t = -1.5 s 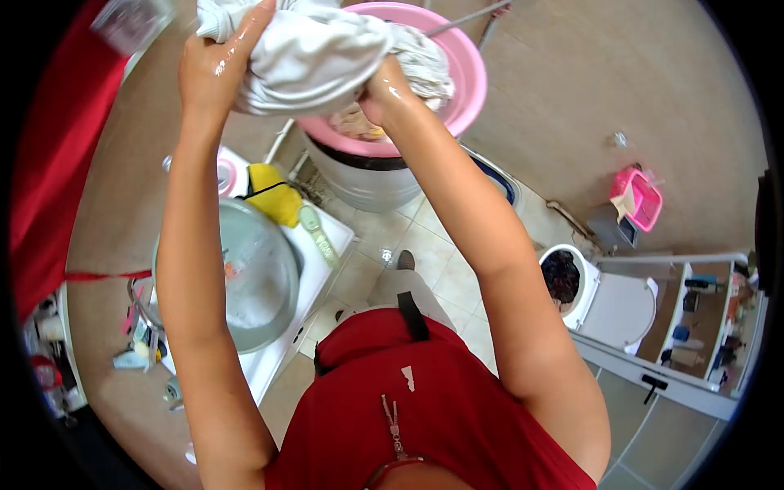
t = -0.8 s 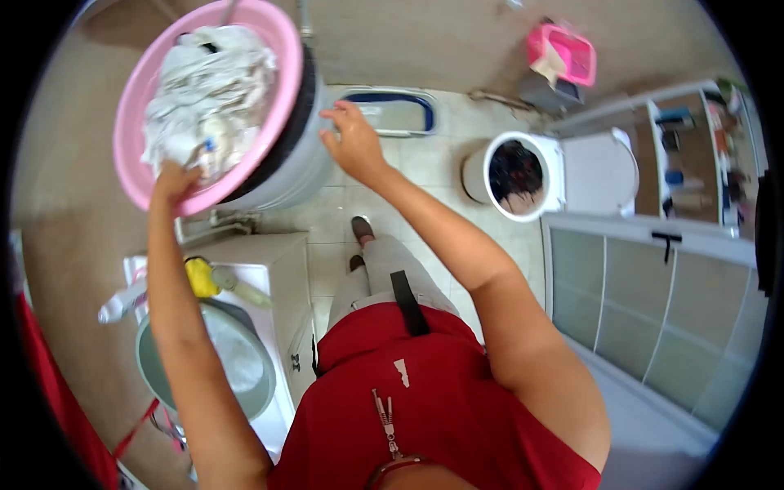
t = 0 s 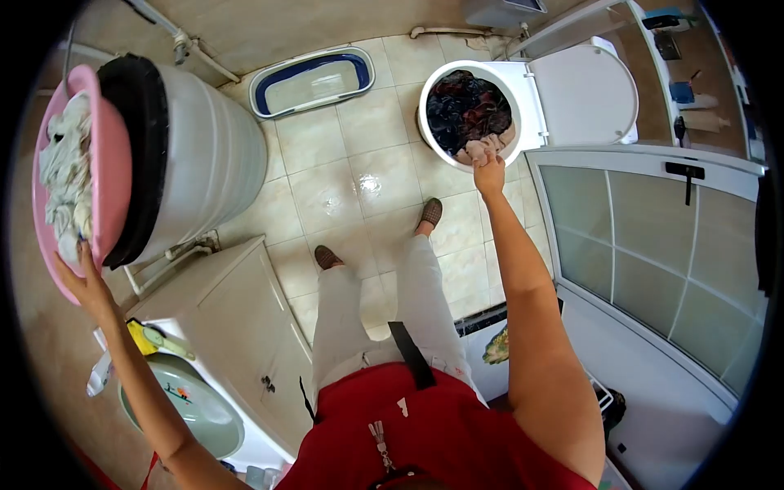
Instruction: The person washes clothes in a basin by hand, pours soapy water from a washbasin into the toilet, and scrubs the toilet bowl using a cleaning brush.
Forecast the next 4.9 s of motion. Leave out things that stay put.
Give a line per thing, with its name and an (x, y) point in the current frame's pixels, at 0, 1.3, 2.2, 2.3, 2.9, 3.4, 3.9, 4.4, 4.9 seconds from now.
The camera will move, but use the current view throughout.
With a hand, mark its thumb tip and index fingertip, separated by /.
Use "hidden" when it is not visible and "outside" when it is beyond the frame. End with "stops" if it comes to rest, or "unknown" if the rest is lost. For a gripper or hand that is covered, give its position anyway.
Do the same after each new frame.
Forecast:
white plastic basin: (469, 115) (469, 115) (469, 115) (469, 115) (469, 115) (467, 118) (429, 165) (329, 285) (295, 389)
bunch of dark wet clothes: (468, 113) (456, 127) (471, 117) (467, 121) (458, 132) (343, 249) stops
left hand: (84, 245)/(60, 247) (451, 113)/(447, 105) (467, 121)/(469, 96) (463, 122)/(462, 101) (453, 108)/(447, 102) (427, 121)/(416, 111) (378, 177)/(373, 176) (298, 341)/(297, 340) (311, 437)/(306, 435)
right hand: (474, 160)/(485, 150) (461, 117)/(464, 112) (473, 113)/(481, 98) (469, 117)/(473, 107) (469, 108)/(470, 105) (513, 110)/(520, 101) (486, 146)/(487, 142) (367, 232)/(360, 221) (272, 357)/(262, 345)

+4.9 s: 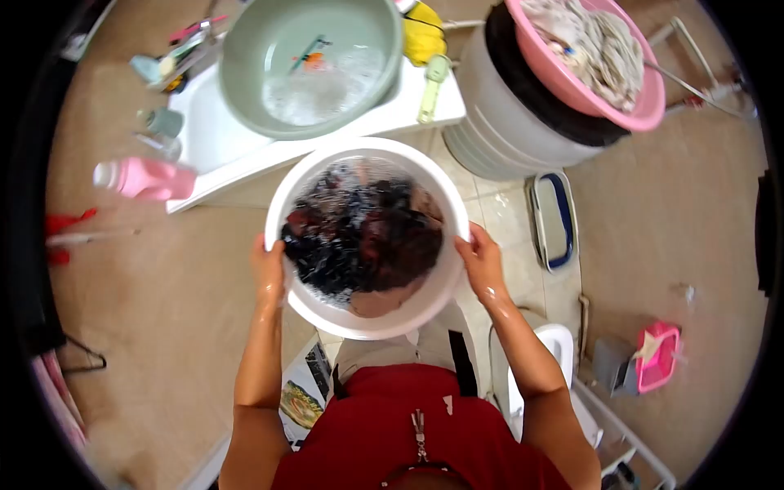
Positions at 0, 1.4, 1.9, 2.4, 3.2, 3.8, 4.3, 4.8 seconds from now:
white plastic basin: (368, 238) (439, 250) stops
white toilet seat: (549, 358) (549, 358) (549, 358) (548, 366) (562, 385) (568, 429) (561, 433) (559, 437)
left hand: (281, 242)/(279, 233) (419, 226)/(414, 224) (423, 234)/(417, 224) (438, 258)/(436, 250) (483, 309)/(482, 303) (468, 296)/(468, 287) (406, 218)/(403, 214) (248, 114)/(252, 118)
right hand: (457, 240)/(460, 227) (468, 266)/(468, 269) (493, 284)/(511, 283) (525, 353)/(548, 352) (545, 386)/(562, 374) (561, 458)/(571, 462) (555, 450)/(563, 453) (440, 210)/(450, 187)

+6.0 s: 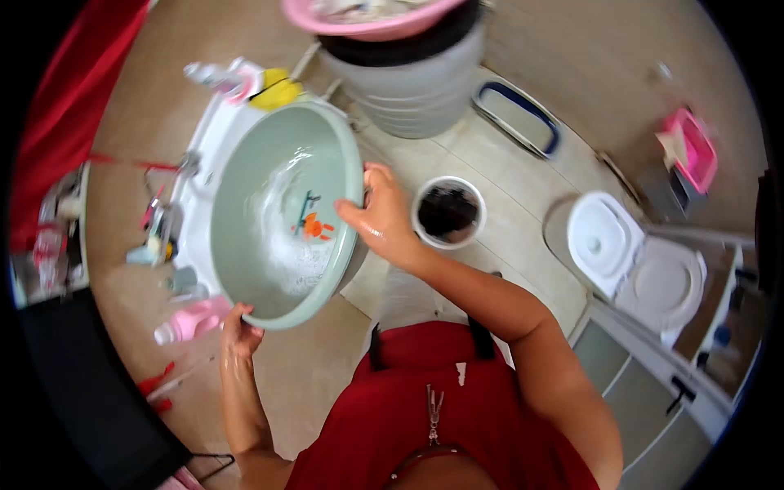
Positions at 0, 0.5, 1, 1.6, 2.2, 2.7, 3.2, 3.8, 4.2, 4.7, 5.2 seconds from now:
green washbasin with cartoon print: (287, 216) (522, 233) (600, 227) (626, 234) (623, 240) (586, 226) (577, 223) (581, 227) (582, 227) (583, 226) (567, 206)
white door with frosted glass panels: (637, 404) (637, 404) (637, 404) (637, 404) (637, 404) (637, 404) (631, 401) (547, 447) (496, 470) (414, 472) (414, 472)
left hand: (249, 304)/(248, 297) (432, 260)/(427, 250) (609, 210)/(604, 198) (658, 265)/(669, 244) (644, 237)/(650, 223) (601, 215)/(599, 208) (584, 205)/(582, 199) (590, 213)/(589, 201) (591, 212)/(592, 202) (594, 206)/(593, 202) (593, 194)/(597, 181)
right hand: (340, 203)/(357, 188) (544, 285)/(541, 283) (587, 278)/(579, 276) (578, 269)/(577, 266) (591, 283)/(584, 282) (669, 403)/(677, 411) (658, 406)/(651, 414) (520, 386)/(518, 397) (482, 395)/(477, 393) (432, 418)/(422, 413) (537, 360)/(540, 362)

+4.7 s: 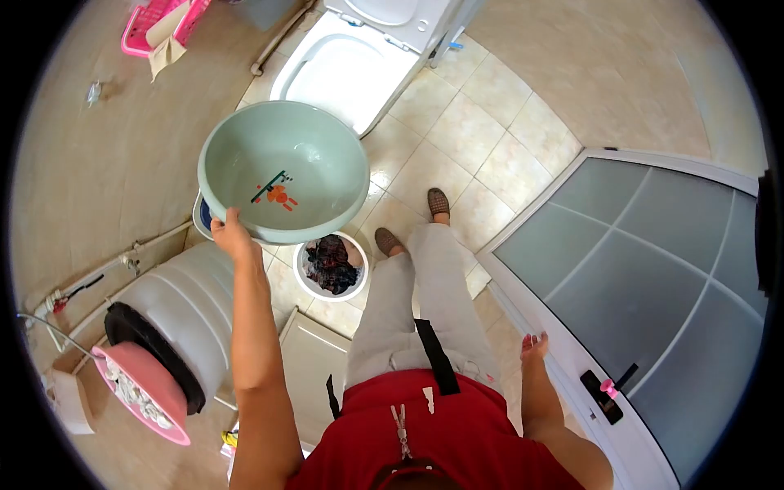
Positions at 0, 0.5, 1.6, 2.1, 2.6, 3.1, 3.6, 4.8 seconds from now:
green washbasin with cartoon print: (284, 171) (289, 168) (312, 196) (309, 201) (307, 206) (304, 210) (268, 222) (265, 203)
toilet brush with blue handle: (456, 45) (456, 45) hidden hidden hidden (443, 117) (323, 132) (335, 87)
left hand: (232, 208)/(229, 209) (224, 203)/(208, 200) (247, 212)/(219, 202) unknown
right hand: (545, 330)/(539, 334) (498, 186)/(503, 177) (458, 58)/(456, 46) unknown

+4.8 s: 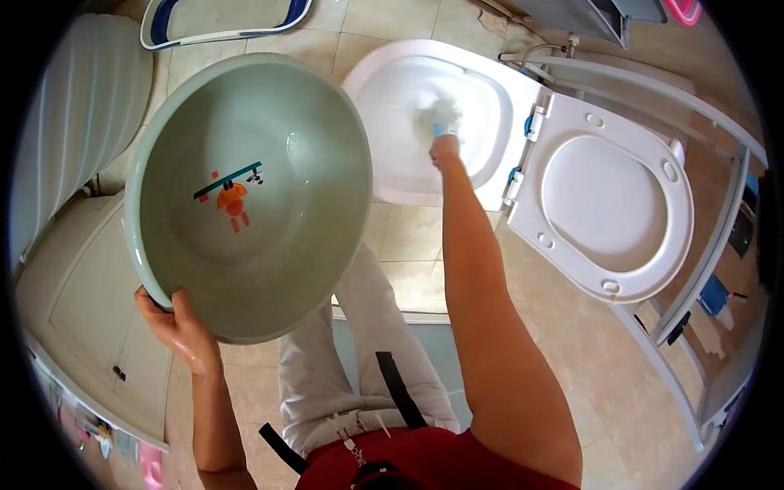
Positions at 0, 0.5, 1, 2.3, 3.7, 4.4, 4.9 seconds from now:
green washbasin with cartoon print: (249, 198) (248, 199) (245, 198) (389, 123) (256, 134) (249, 119) (249, 119)
toilet brush with blue handle: (437, 130) (387, 158) (414, 153) hidden (436, 127) (426, 125) (378, 151)
left hand: (176, 288)/(165, 279) (175, 284)/(166, 280) (170, 280)/(167, 280) (288, 268)/(262, 236) (257, 167)/(255, 168) (354, 123)/(329, 96) (356, 117)/(332, 89)
right hand: (430, 142)/(427, 147) (399, 193)/(403, 182) (422, 175)/(422, 172) (435, 164)/(436, 160) (430, 154)/(436, 160) (408, 153)/(411, 158) (392, 200)/(391, 179)

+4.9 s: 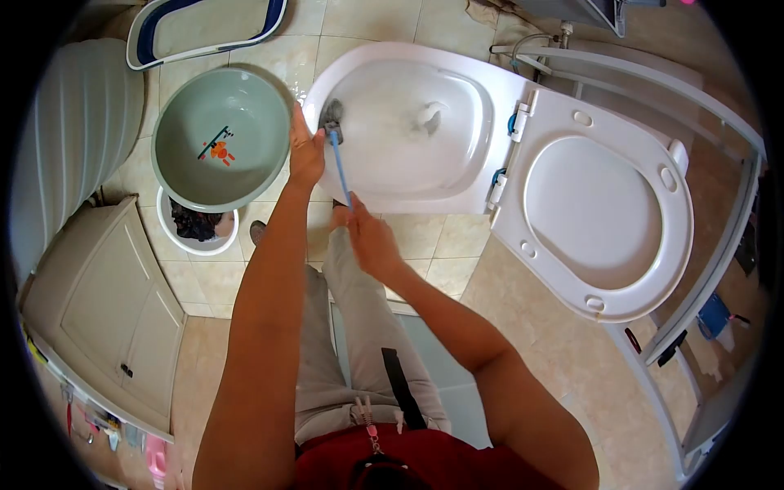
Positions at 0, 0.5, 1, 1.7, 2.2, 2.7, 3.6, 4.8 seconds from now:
toilet brush with blue handle: (339, 165) (344, 158) (380, 173) (368, 190) (416, 132) (413, 202) (355, 148) (415, 136)
right hand: (353, 214)/(354, 192) (369, 208)/(365, 190) (393, 210)/(395, 202) (391, 228)/(393, 216) (403, 146)/(406, 150) (441, 238)/(435, 214) (366, 178)/(359, 178) (415, 135)/(409, 143)

